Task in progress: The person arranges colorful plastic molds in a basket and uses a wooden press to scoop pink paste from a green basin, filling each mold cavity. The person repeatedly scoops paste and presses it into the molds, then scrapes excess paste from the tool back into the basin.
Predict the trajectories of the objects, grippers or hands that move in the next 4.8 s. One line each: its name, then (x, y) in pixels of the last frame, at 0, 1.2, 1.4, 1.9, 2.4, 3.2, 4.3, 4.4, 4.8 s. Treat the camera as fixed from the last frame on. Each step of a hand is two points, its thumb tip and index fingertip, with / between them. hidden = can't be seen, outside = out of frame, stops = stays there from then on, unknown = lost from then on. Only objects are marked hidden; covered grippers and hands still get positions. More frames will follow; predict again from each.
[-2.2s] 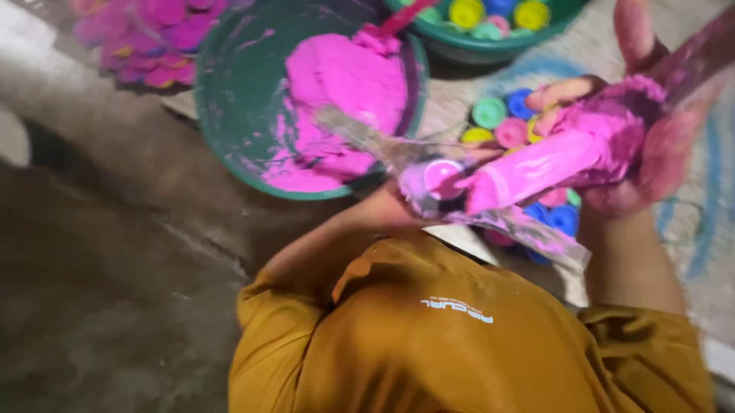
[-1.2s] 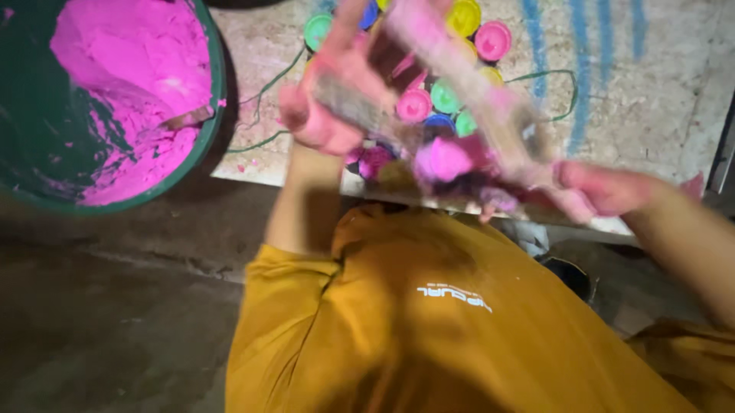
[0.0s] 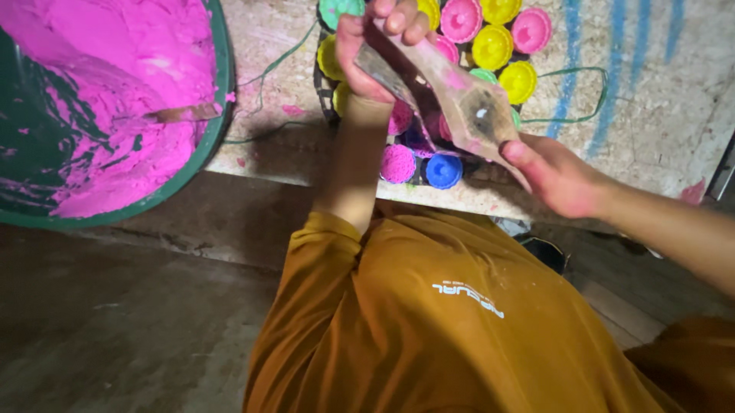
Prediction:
wooden lever press: (454, 101) (477, 89) (490, 94) (550, 85) (496, 71) (459, 62) (473, 36) (477, 36) (544, 30)
left hand: (358, 24)/(380, 18) outside/(415, 6) outside/(425, 18) (431, 152)/(424, 89) outside outside outside outside (412, 114)/(434, 59)
right hand: (515, 146)/(488, 155) (535, 134)/(520, 159) (548, 146)/(515, 167) (581, 137)/(534, 141) (557, 80)/(525, 125) (510, 77)/(516, 128) (530, 69)/(524, 105) (532, 73)/(517, 104) (571, 70)/(551, 95)

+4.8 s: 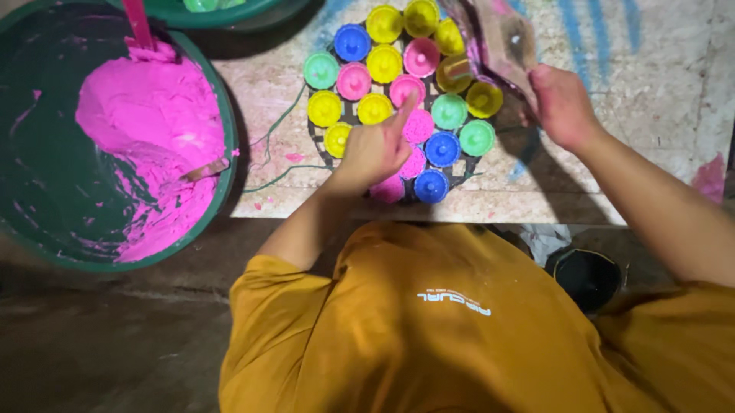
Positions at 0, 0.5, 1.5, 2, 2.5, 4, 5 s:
wooden lever press: (496, 46) (471, 72) (460, 62) (478, 59) (540, 61) (129, 218) (64, 224)
left hand: (402, 143)/(408, 94) (386, 6)/(406, 19) (385, 9)/(398, 29) (416, 55)/(426, 66) (452, 134)/(463, 68) (146, 261)/(155, 238) outside/(30, 195)
right hand: (527, 73)/(526, 98) (516, 76)/(526, 120) (502, 76)/(522, 86) (532, 81)/(530, 106) (573, 120)/(576, 129) (125, 164)/(65, 120) (155, 143)/(130, 122)

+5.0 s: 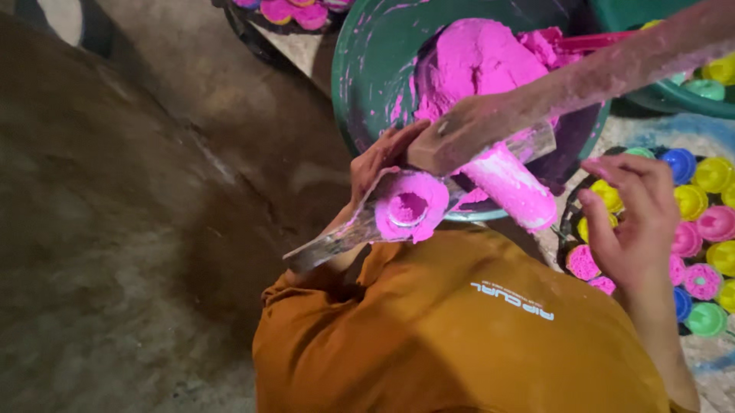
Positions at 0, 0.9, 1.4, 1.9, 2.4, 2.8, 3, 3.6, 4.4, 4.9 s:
wooden lever press: (436, 172) (361, 134) (359, 139) (371, 134) (390, 147) (388, 138) (387, 131) (378, 119) (380, 135) (401, 127)
red plastic spatula: (583, 44) (583, 44) (583, 44) (574, 64) (579, 222) (497, 295) (457, 252) (551, 191) (510, 287) (553, 164)
left hand: (379, 142)/(418, 124) (360, 139)/(378, 127) (362, 138)/(379, 121) (363, 132)/(373, 102) (363, 134)/(370, 101) (361, 133)/(368, 100) (366, 130)/(373, 95) (353, 116)/(356, 82) (371, 121)/(378, 84) (368, 113)/(373, 76)
right hand: (582, 193)/(593, 171) (502, 155)/(512, 133) (508, 162)/(513, 133) (609, 78)/(618, 66) (585, 216)/(592, 206) (424, 229)/(436, 208) (396, 214)/(414, 185) (488, 189)/(492, 176) (444, 236)/(428, 207) (459, 175)/(460, 166)

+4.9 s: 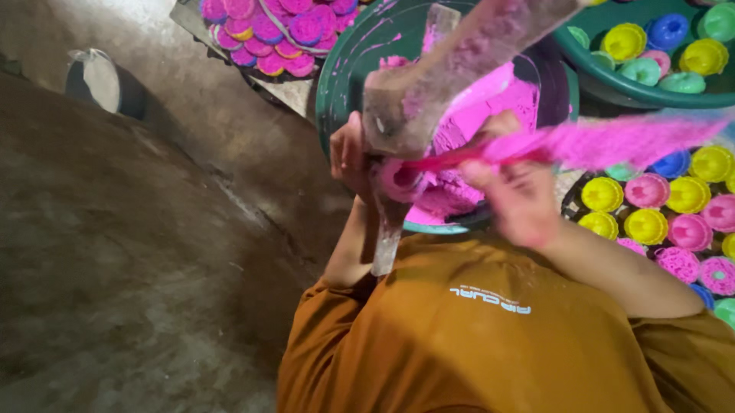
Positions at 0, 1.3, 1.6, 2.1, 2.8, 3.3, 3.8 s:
wooden lever press: (404, 138) (320, 158) (336, 147) (338, 146) (356, 125) stops
red plastic spatula: (551, 147) (594, 65) (615, 69) (580, 73) stops
wooden-handled spreading knife: (471, 178) (471, 178) (471, 178) (471, 178) (463, 158) (451, 109) (453, 160)
left hand: (371, 129)/(372, 95) (353, 222)/(365, 199) (356, 222)/(372, 200) (366, 208)/(373, 190) (363, 149)/(360, 121) (362, 143)/(356, 116) (372, 142)/(364, 115)
right hand: (465, 170)/(464, 163) (642, 88)/(683, 74) (637, 98)/(663, 99) (658, 128)/(638, 134) (502, 166)/(498, 150) (474, 120)/(456, 106) (478, 171)/(456, 152)

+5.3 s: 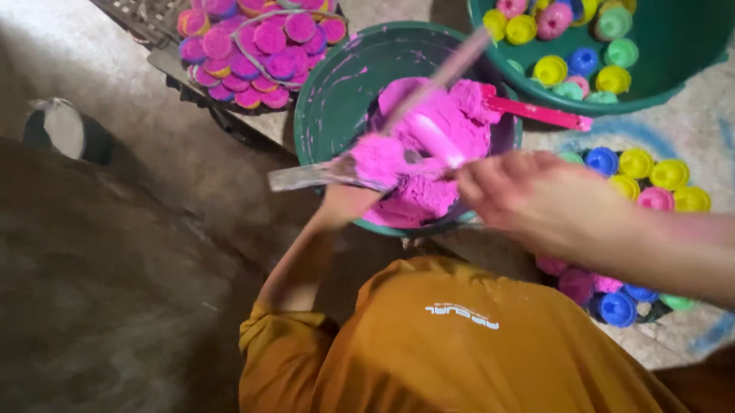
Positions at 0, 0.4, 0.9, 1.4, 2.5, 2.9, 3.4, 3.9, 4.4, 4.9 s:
wooden lever press: (377, 155) (392, 153) (355, 126) (362, 115) (375, 151) (387, 165) (361, 116) (365, 94) (340, 84) outside
wooden-handled spreading knife: (436, 172) (447, 152) (399, 109) (430, 105) (433, 151) (419, 176) (405, 165) (404, 148) (458, 151) (433, 167)
left hand: (397, 175)/(397, 152) (404, 162)/(400, 127) (371, 136)/(353, 107) (383, 110)/(317, 65) (393, 166)/(392, 145) (410, 177)/(414, 149) (379, 133)/(358, 94) (395, 114)/(350, 74) (377, 127)/(380, 101) (632, 323)/(649, 291)
right hand: (498, 192)/(474, 158) (513, 170)/(476, 149) (474, 161)/(449, 115) (459, 160)/(448, 130) (549, 177)/(513, 148) (457, 194)/(450, 177) (444, 188)/(428, 150) (456, 180)/(441, 154) (489, 186)/(479, 140) outside

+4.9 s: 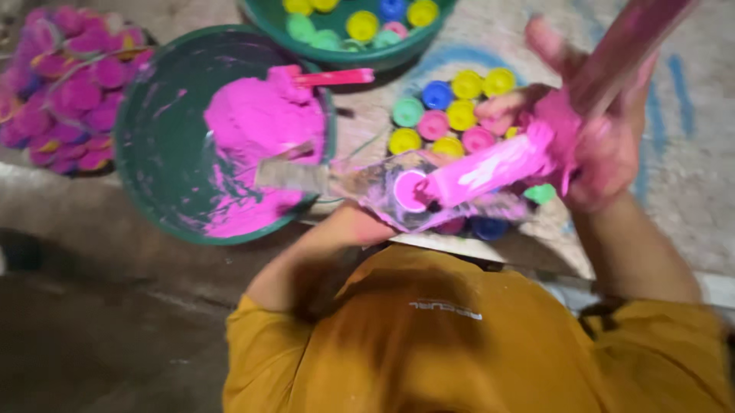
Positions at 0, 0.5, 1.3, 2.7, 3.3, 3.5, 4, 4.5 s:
wooden lever press: (465, 178) (612, 197) (617, 190) (599, 175) (607, 160) (613, 160) (637, 154) (588, 155)
left hand: (430, 214)/(441, 177) (616, 213)/(629, 179) (529, 144)/(549, 130) (522, 116)/(544, 116) (519, 94)/(561, 100) (523, 133)/(548, 144) (545, 173)/(549, 141) (502, 101)/(527, 111)
right hand: (577, 126)/(644, 21) (710, 216)/outside (692, 211)/(650, 242) (642, 202)/(638, 242) (674, 188)/(651, 222) (685, 200)/(633, 209) (705, 188)/(646, 202) (644, 161)/(649, 203)

